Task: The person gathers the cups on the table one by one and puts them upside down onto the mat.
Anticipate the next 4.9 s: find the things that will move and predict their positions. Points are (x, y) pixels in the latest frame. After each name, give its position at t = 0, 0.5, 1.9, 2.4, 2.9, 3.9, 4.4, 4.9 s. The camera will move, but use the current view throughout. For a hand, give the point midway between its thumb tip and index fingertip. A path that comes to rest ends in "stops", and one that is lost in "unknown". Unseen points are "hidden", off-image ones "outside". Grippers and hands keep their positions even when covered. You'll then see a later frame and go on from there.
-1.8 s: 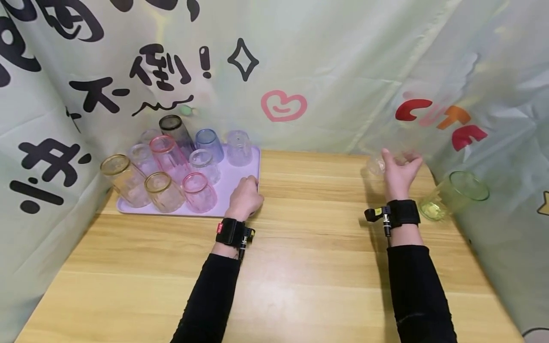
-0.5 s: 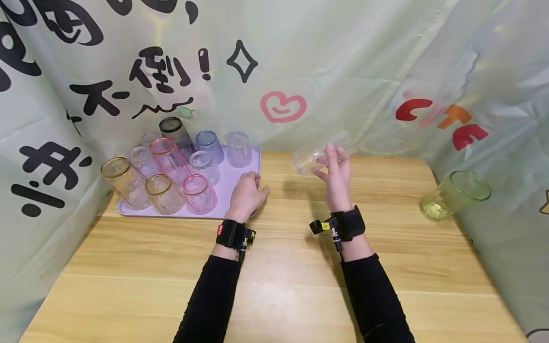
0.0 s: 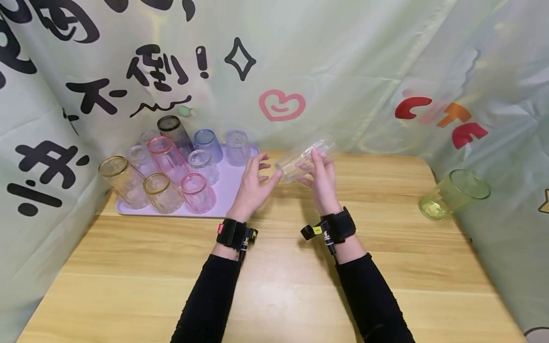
tall clear glass: (305, 160) (296, 160) (245, 155) (231, 158) (232, 161) stops
left hand: (278, 163) (289, 170) (253, 147) (237, 147) (237, 150) (237, 147) (241, 144) (268, 159)
right hand: (320, 153) (311, 154) (293, 166) (266, 190) (260, 200) (260, 201) (275, 178) (341, 149)

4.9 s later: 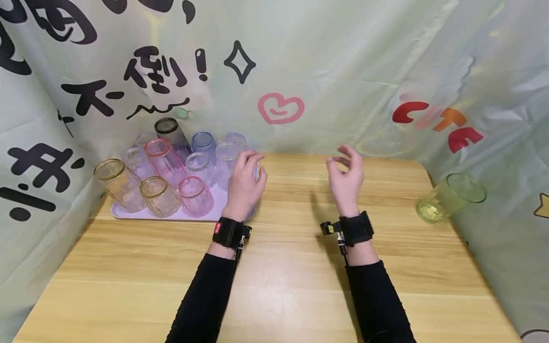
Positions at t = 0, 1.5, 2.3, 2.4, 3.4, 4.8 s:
tall green glass: (449, 198) (449, 198) (454, 197) (454, 196) (427, 172) (342, 150)
left hand: (267, 162) (268, 193) (269, 194) (269, 195) (270, 194) (279, 175)
right hand: (341, 152) (445, 169) (468, 197) (463, 198) (435, 176) (352, 149)

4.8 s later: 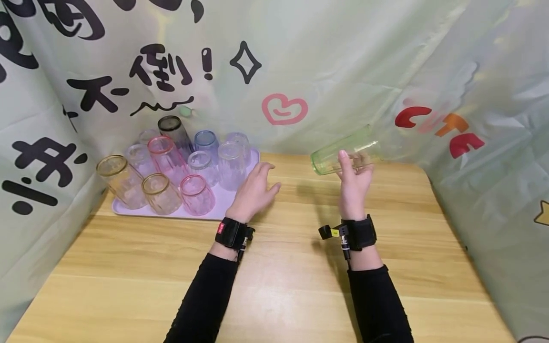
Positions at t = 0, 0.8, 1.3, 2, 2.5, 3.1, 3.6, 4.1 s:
tall green glass: (346, 152) (307, 163) (298, 164) (258, 161) (237, 176) (235, 188) (235, 189) (231, 192)
left hand: (282, 175) (301, 172) (298, 168) (260, 152) (248, 161) (244, 172) (242, 175) (239, 177)
right hand: (356, 152) (314, 159) (317, 156) (299, 166) (265, 195) (259, 207) stops

